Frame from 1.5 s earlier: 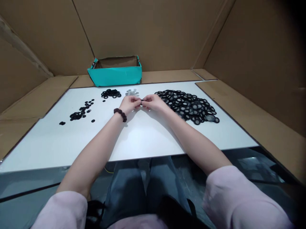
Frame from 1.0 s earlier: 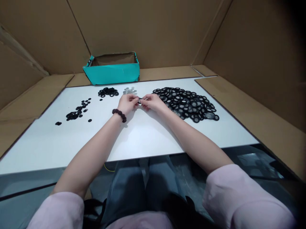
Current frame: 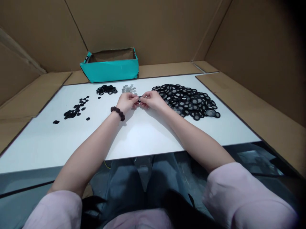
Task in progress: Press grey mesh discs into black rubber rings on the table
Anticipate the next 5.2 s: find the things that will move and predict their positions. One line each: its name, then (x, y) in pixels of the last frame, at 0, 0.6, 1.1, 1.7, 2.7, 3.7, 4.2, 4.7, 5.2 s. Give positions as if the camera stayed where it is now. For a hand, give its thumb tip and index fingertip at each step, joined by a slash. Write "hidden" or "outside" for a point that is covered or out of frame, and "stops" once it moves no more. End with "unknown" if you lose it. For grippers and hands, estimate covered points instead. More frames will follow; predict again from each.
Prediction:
black rubber ring with grey mesh: (139, 99) (140, 99) (141, 97) (143, 97) (142, 98) (149, 91) (165, 88) hidden hidden
left hand: (140, 98)/(139, 99) (140, 98)/(139, 99) (138, 98)/(141, 95) (138, 101)/(142, 93) (141, 103)/(143, 96) (114, 91)/(114, 89) (93, 98)/(91, 97) (97, 94)/(100, 94) (95, 94)/(98, 93)
right hand: (140, 99)/(141, 99) (138, 101)/(142, 100) (138, 100)/(141, 98) (138, 99)/(143, 99) (140, 101)/(142, 101) (150, 92)/(149, 92) (164, 86)/(162, 89) (159, 83)/(156, 87) (156, 85)/(152, 88)

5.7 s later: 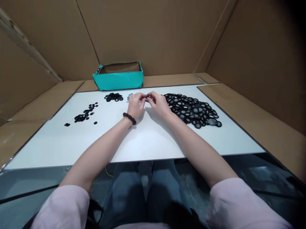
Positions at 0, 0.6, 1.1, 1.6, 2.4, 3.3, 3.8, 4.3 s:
black rubber ring: (147, 97) (149, 98) (150, 98) (149, 98) (145, 100) (145, 105) stops
grey mesh disc: hidden hidden hidden (135, 95) (143, 100) (145, 105) stops
left hand: (142, 98)/(146, 98) (132, 98)/(130, 99) (129, 96)/(131, 98) (133, 96)/(135, 97) (143, 101)/(141, 100) (143, 104)/(142, 107) (144, 103)/(145, 104) (143, 103)/(144, 104)
right hand: (148, 98)/(146, 99) (149, 97)/(148, 99) (150, 97)/(149, 99) (149, 98)/(150, 101) (143, 101)/(144, 103) (147, 105)/(146, 109) (146, 104)/(146, 106) (143, 107)/(146, 107)

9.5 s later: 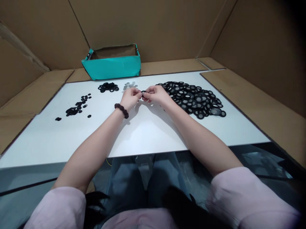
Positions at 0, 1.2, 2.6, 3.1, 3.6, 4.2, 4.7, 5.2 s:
right hand: (142, 96)/(144, 97) (139, 95)/(143, 95) (138, 91)/(141, 89) (139, 94)/(137, 92) (140, 95)/(138, 92) (141, 96)/(138, 95) stops

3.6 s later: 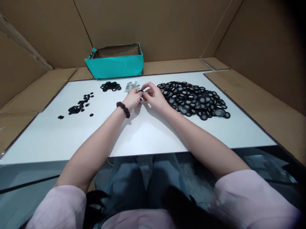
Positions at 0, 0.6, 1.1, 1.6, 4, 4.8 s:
left hand: (143, 95)/(144, 93) (143, 98)/(146, 98) stops
right hand: (142, 94)/(141, 91) (143, 96)/(140, 94) (144, 98)/(141, 95) (145, 98)/(141, 96) (160, 82)/(159, 86) (147, 89)/(143, 89)

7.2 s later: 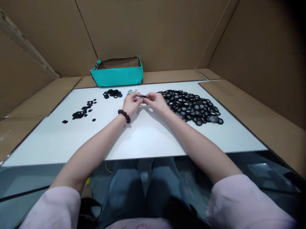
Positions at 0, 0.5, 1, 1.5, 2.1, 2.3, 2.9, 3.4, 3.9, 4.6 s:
black rubber ring: (143, 97) (145, 101) (145, 100) (145, 102) stops
grey mesh disc: (142, 98) (145, 101) (145, 101) (145, 102) stops
left hand: (143, 100)/(142, 98) (143, 101)/(143, 102) (144, 99)/(143, 103) (142, 100)/(145, 100) (144, 102)/(145, 102) (145, 104)/(144, 104) (142, 101)/(145, 100) stops
right hand: (143, 99)/(144, 101) (146, 102)/(145, 105) (147, 100)/(146, 104) (143, 102)/(145, 105) (143, 105)/(146, 105) (144, 107)/(147, 107) (141, 103)/(145, 103) (144, 106)/(146, 105) stops

